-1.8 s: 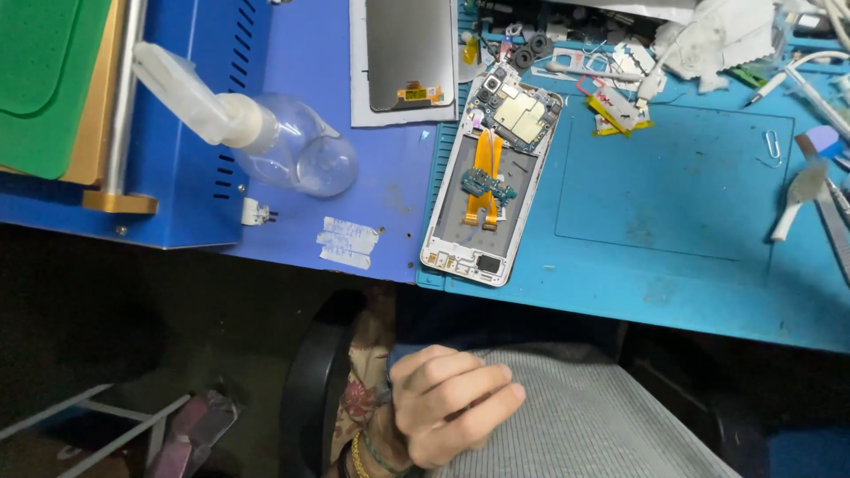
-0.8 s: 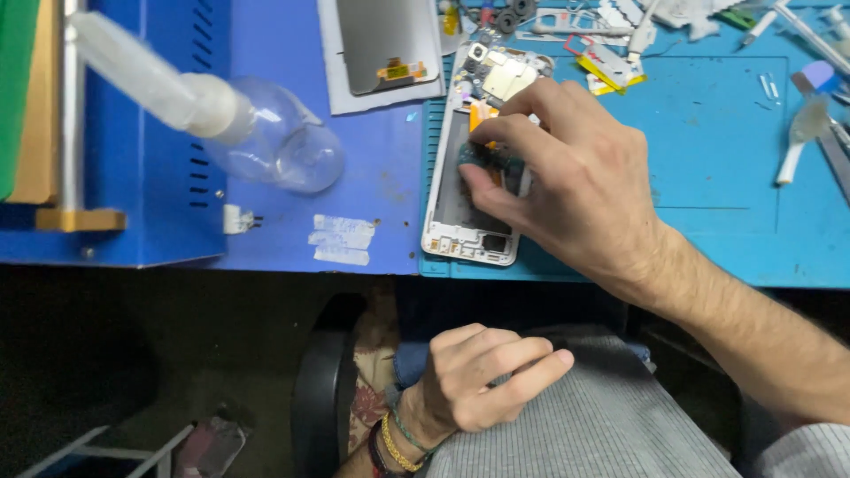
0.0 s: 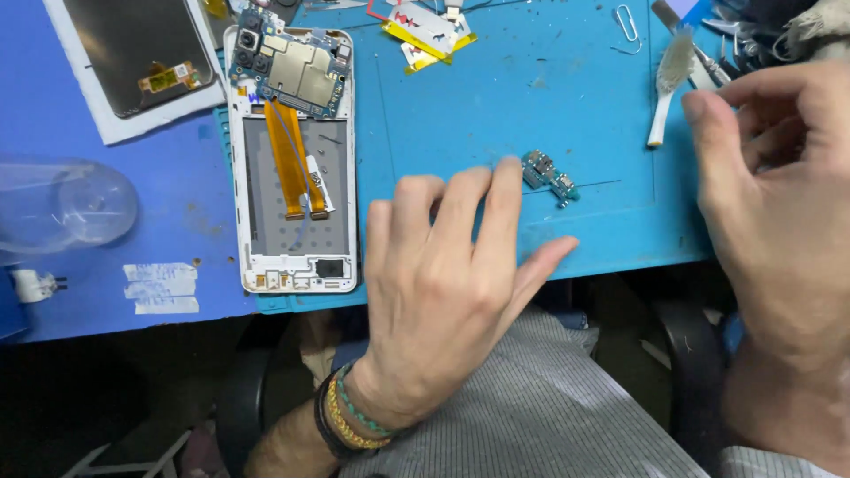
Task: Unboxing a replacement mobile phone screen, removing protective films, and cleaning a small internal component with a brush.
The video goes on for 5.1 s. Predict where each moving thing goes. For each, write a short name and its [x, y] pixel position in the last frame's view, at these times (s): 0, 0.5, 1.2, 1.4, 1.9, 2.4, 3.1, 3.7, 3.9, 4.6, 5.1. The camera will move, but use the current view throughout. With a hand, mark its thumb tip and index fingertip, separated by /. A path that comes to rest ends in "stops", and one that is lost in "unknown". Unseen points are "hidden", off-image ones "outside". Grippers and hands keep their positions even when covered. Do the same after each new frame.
small teal circuit board: [550, 178] [562, 171] [544, 188] [537, 190] [530, 179] [539, 192] [549, 198] [546, 196] [548, 212] [550, 189] [540, 179]
short white toothbrush: [668, 86] [686, 86] [659, 188] [634, 186] [572, 208] [570, 189] [574, 155] [574, 148] [566, 183] [664, 124] [630, 184]
left hand: [580, 234]/[508, 164] [580, 184]/[528, 150] [553, 204]/[527, 168] [544, 209]/[519, 171] [545, 215]/[517, 168] [562, 210]/[522, 169] [565, 197]/[524, 163] [565, 201]/[526, 162] [566, 198]/[526, 163] [557, 196]/[532, 158] [519, 199]/[534, 151]
right hand: [690, 96]/[720, 102] [682, 102]/[714, 97] [703, 143]/[686, 149] [674, 127]/[666, 132] [607, 133]/[605, 149] [577, 141]/[573, 161] [579, 109]/[579, 132] [575, 118]/[573, 137] [579, 123]/[576, 144] [707, 65]/[690, 86] [659, 151]/[644, 149]

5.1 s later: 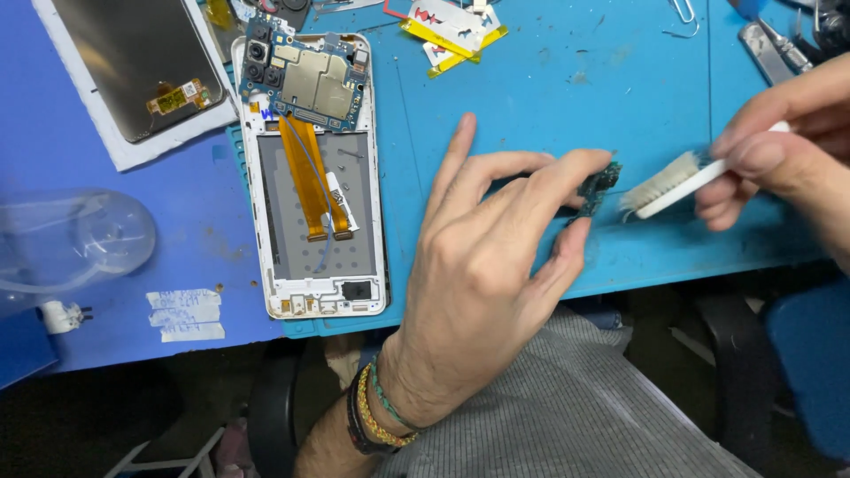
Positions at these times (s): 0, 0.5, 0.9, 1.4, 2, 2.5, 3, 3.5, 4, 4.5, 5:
small teal circuit board: [598, 187] [575, 205] [587, 191] [607, 190] [613, 189] [625, 205] [673, 173] [589, 229] [589, 249] [577, 264] [552, 271]
short white toothbrush: [693, 182] [630, 172] [646, 139] [783, 95] [711, 173] [658, 165] [684, 203] [674, 190] [706, 187] [635, 203] [606, 251]
left hand: [571, 210]/[595, 158] [572, 227]/[594, 161] [573, 222]/[591, 159] [572, 213]/[589, 160] [606, 183]/[577, 199] [610, 201]/[582, 217] [667, 261]/[589, 94] [626, 252]/[591, 181] [626, 249]/[580, 205] [604, 246]/[577, 219] [608, 252]/[568, 220]
right hand: [726, 142]/[705, 139] [633, 145]/[636, 150] [640, 119]/[646, 121] [766, 57]/[764, 65] [685, 200]/[742, 191] [692, 169]/[654, 159] [717, 145]/[694, 167] [685, 162]/[672, 144] [739, 155]/[713, 149] [647, 152]/[634, 168] [645, 152]/[637, 169]

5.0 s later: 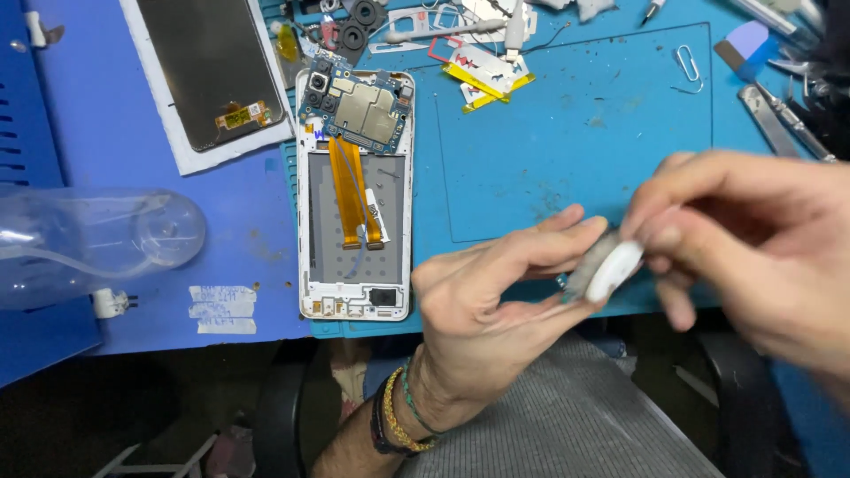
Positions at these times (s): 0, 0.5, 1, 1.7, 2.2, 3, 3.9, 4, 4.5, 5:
small teal circuit board: [567, 280] [585, 268] [587, 261] [574, 255] stops
short white toothbrush: [616, 267] [634, 214] [602, 274] [632, 207] [601, 266] [597, 265] [629, 203] [725, 156] [726, 183] [685, 219]
left hand: [618, 265]/[583, 234] [625, 270]/[582, 234] [626, 269]/[579, 230] [621, 259]/[569, 223] [615, 260]/[575, 222] [619, 262]/[578, 224] [614, 254]/[570, 223] [616, 258]/[568, 225] [612, 261]/[561, 224] [612, 262]/[568, 221]
right hand: [654, 179]/[646, 194] [650, 196]/[642, 206] [651, 199]/[643, 214] [656, 176]/[650, 195] [656, 189]/[648, 205] [655, 179]/[644, 200] [662, 162]/[653, 178] [758, 146]/[748, 130] [795, 160]/[756, 159] [731, 193]/[704, 188]

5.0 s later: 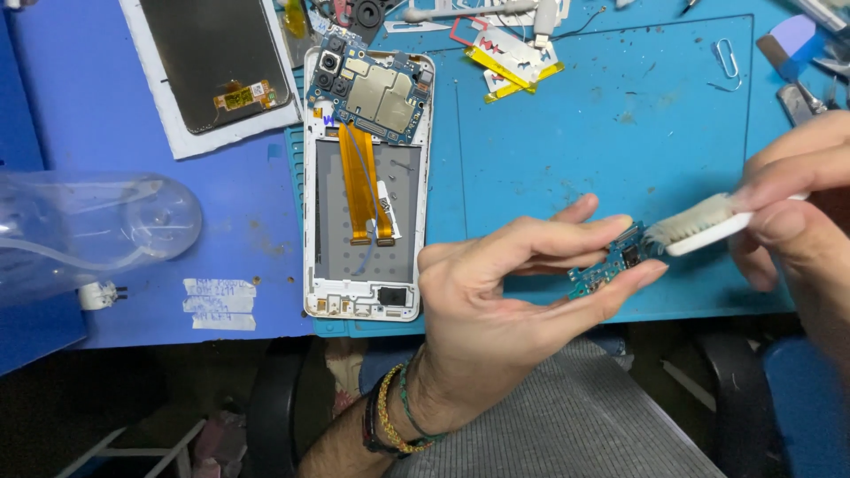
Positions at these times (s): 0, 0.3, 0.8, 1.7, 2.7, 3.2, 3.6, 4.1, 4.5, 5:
small teal circuit board: [610, 264] [607, 264] [605, 262] [608, 264] [610, 265] [617, 263] [619, 259] [594, 256] [608, 257] [598, 269]
short white toothbrush: [713, 228] [626, 267] [629, 260] [624, 271] [672, 216] [696, 164] [767, 196] [688, 222] [694, 230] [647, 269]
left hand: [654, 273]/[610, 228] [638, 277]/[616, 224] [656, 273]/[616, 228] [644, 272]/[625, 229] [655, 267]/[622, 224] [653, 262]/[614, 224] [650, 269]/[621, 227] [643, 256]/[619, 218] [651, 272]/[625, 212] [634, 272]/[630, 232]
right hand: [768, 204]/[735, 198] [688, 223]/[671, 218] [685, 211]/[673, 211] [695, 213]/[677, 218] [698, 196]/[675, 200] [751, 154]/[720, 166] [828, 186]/[779, 177] [734, 193]/[713, 197] [753, 197]/[725, 196] [700, 206]/[675, 216]

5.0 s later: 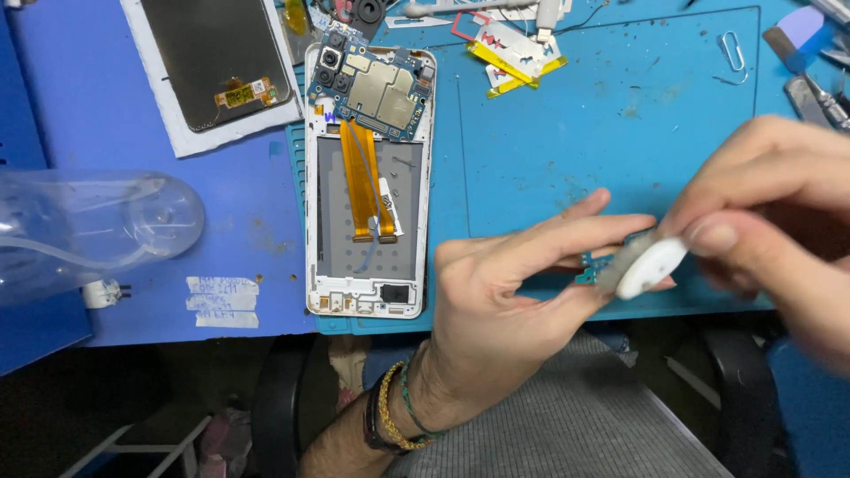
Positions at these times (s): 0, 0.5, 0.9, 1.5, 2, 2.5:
small teal circuit board: [602, 264] [612, 268] [595, 265] [603, 261] [617, 227] [596, 249]
short white toothbrush: [652, 264] [670, 231] [640, 256] [653, 226] [600, 265] [642, 243]
left hand: [638, 267]/[634, 227] [644, 272]/[632, 233] [649, 269]/[626, 223] [647, 257]/[613, 214] stops
right hand: [705, 200]/[680, 211] [717, 160]/[694, 177] [708, 168]/[682, 183] [686, 192]/[666, 200] [664, 221]/[653, 219] [670, 217]/[655, 218]

